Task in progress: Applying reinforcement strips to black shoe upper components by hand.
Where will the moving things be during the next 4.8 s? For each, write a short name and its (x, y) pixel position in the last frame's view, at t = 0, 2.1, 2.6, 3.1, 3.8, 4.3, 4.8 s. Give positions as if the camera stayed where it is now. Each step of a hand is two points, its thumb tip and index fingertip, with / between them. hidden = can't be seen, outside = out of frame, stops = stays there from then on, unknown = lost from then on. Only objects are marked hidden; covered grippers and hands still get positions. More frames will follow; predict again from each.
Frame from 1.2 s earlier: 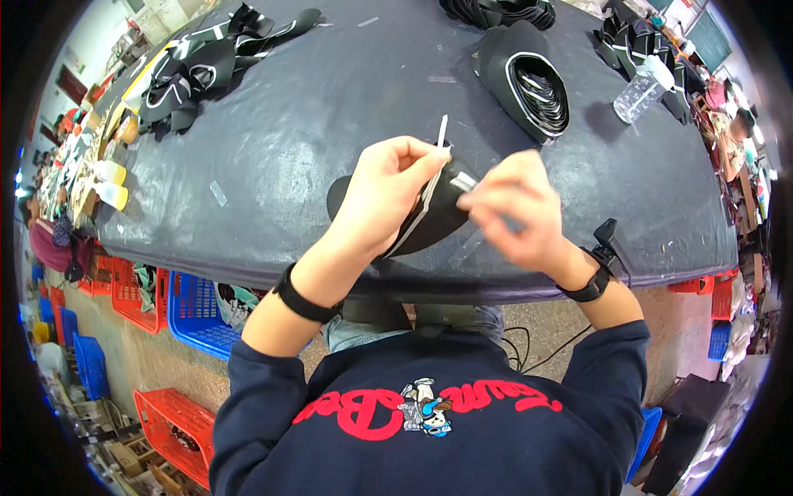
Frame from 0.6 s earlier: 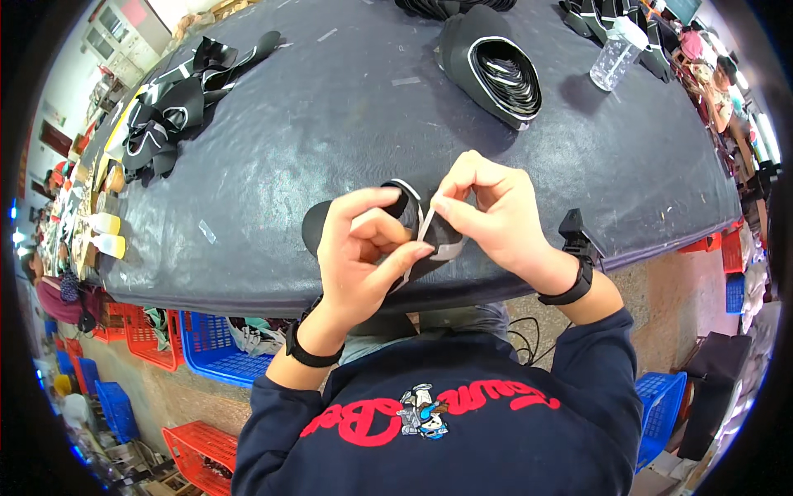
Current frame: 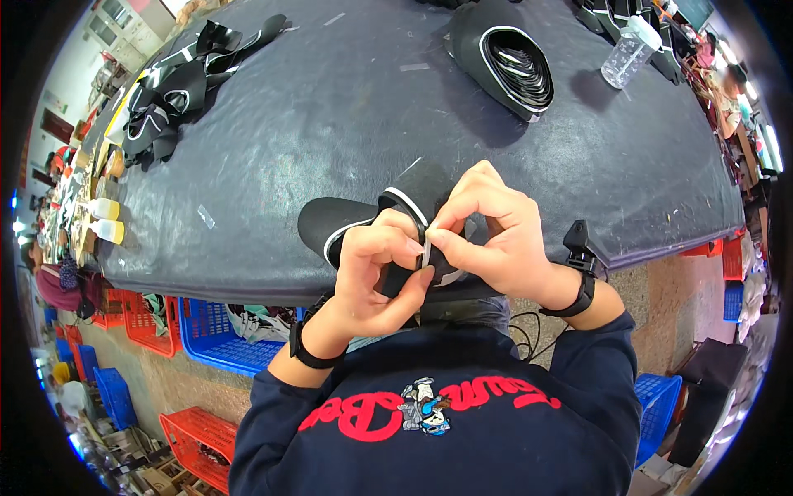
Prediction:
black shoe upper with white tape: (396, 223) (485, 33) (475, 42) (485, 49) hidden hidden hidden
right hand: (435, 236)/(440, 233) (539, 133)/(542, 126) (531, 99)/(539, 89) (524, 55)/(535, 48) (540, 137)/(552, 82) (477, 230)/(478, 193) (474, 235)/(475, 204)

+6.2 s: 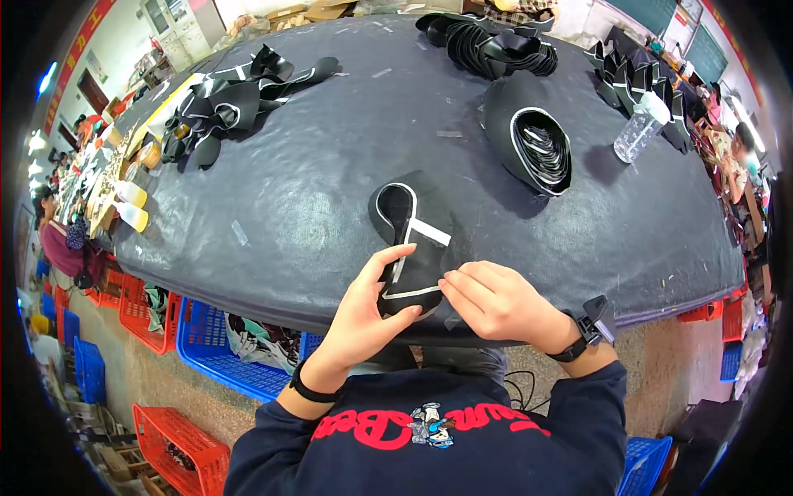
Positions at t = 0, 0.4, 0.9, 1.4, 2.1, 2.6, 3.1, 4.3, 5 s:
black shoe upper with white tape: (413, 242) (401, 228) (354, 239) (354, 242) (361, 244) (371, 252) (383, 246) hidden outside
left hand: (418, 310)/(412, 248) (426, 305)/(408, 228) (407, 247)/(374, 247) (343, 280)/(370, 286) (376, 223)/(397, 251) (385, 238)/(399, 274) (426, 285)/(409, 295) (364, 243)/(368, 186) (365, 262)/(363, 207)
right hand: (463, 298)/(455, 284) (451, 287)/(451, 278) (440, 274)/(441, 275) (437, 289)/(434, 290) (431, 285)/(429, 284) (464, 249)/(455, 252) (467, 240)/(460, 244) unknown

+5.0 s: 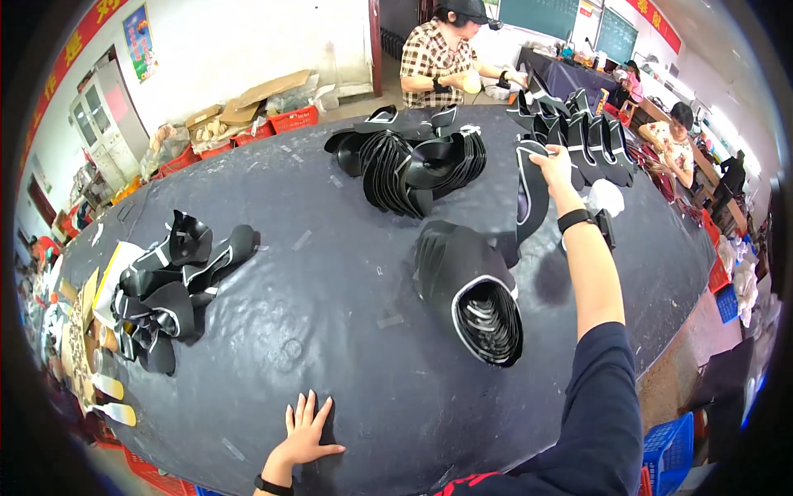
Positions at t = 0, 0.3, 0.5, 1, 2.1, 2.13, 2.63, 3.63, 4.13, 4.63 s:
black shoe upper with white tape: (530, 192) (483, 66) (493, 57) (495, 78) (482, 55) (482, 55) (423, 83) (423, 83) (423, 83) hidden
black shoe upper with white tape: hidden hidden hidden hidden hidden hidden (164, 302) (171, 327) (337, 354) (337, 354)
left hand: (348, 450)/(328, 400) (346, 455)/(327, 406) (343, 460)/(323, 409) (334, 461)/(319, 408) (339, 458)/(322, 406) (339, 457)/(322, 407) (285, 409)/(271, 381) (159, 363)/(155, 370) (312, 480)/(310, 480) outside
right hand: (532, 156)/(546, 146) (530, 146)/(538, 141) (523, 149)/(530, 143) (503, 160)/(505, 138) (489, 152)/(501, 143) (489, 153)/(501, 144) (503, 156)/(505, 153) (517, 436)/(508, 434) outside (535, 484)/(532, 488)

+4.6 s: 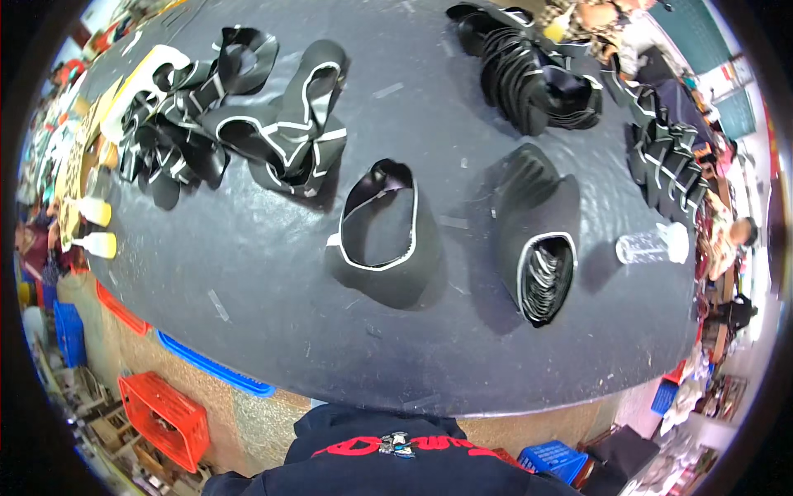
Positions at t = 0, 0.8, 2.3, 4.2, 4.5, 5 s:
black shoe upper with white tape: (384, 236) (384, 236) (431, 349) (445, 479) (413, 378) (454, 383)
left hand: (300, 467)/(300, 467) (309, 444)/(311, 439) (395, 336)/(414, 341) unknown
right hand: (471, 435)/(465, 436) (502, 436)/(493, 442) (462, 340)/(470, 332) outside (448, 418)/(441, 406) (451, 392)/(453, 366)

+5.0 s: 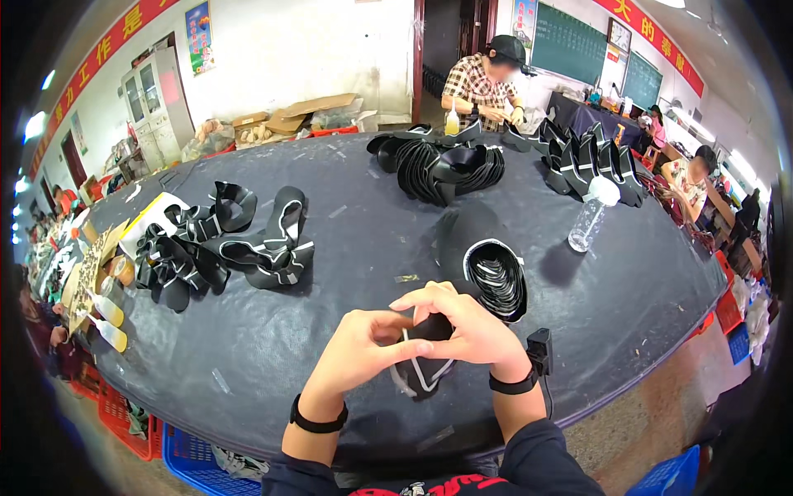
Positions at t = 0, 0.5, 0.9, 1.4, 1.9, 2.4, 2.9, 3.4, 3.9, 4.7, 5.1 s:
black shoe upper with white tape: (421, 353) (382, 303) (423, 332) (407, 319) (400, 318) (443, 335) (434, 348) (405, 296) (399, 304) (409, 364) (395, 344)
left hand: (419, 342)/(408, 324) (374, 294)/(387, 286) (336, 277)/(333, 267) (379, 294)/(406, 311) (366, 308)/(391, 310) (442, 366)/(453, 343) (432, 386)/(442, 363) (432, 335)/(436, 325) (379, 291)/(409, 289) (391, 296)/(416, 330) (408, 356)/(409, 305)
right hand: (411, 346)/(396, 311) (412, 318)/(416, 304) (439, 323)/(409, 303) (401, 326)/(397, 301) (571, 367)/(571, 361) (561, 402)/(564, 388) (480, 375)/(473, 357) (446, 359)/(450, 352) (397, 366)/(397, 364) (438, 342)/(439, 325) (444, 356)/(443, 334)

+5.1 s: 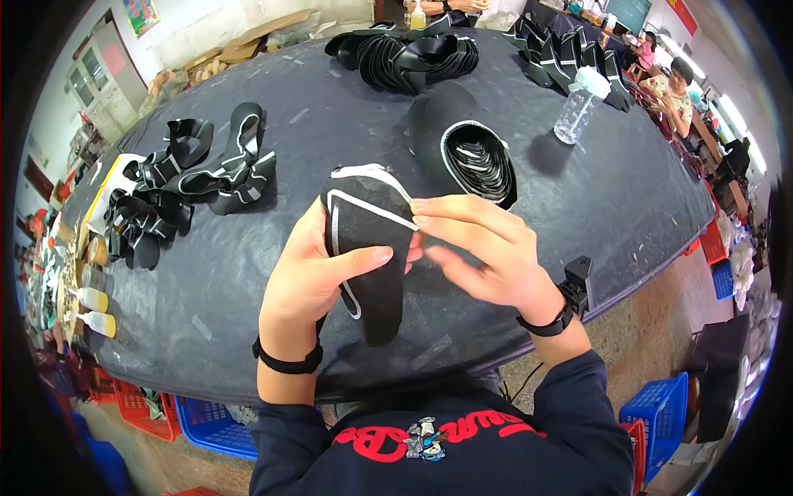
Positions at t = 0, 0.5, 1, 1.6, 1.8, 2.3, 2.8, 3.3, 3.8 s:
black shoe upper with white tape: (369, 242) (384, 254) (382, 258) (406, 274) (406, 274) (399, 263) (398, 268) (404, 274) (408, 271)
left hand: (387, 254)/(381, 192) (388, 222)/(403, 204) (366, 202)/(395, 206) (416, 256)/(411, 250) (416, 240)/(410, 249) (387, 201)/(401, 209) (400, 219)/(395, 195) (396, 209)/(402, 209) (398, 210)/(401, 204)
right hand: (432, 251)/(426, 220) (449, 254)/(435, 230) (445, 252)/(438, 239) (438, 168)/(438, 160) (426, 176)/(424, 164) (427, 212)/(416, 189) (429, 218)/(425, 210) (440, 188)/(446, 184) (425, 199)/(414, 196)

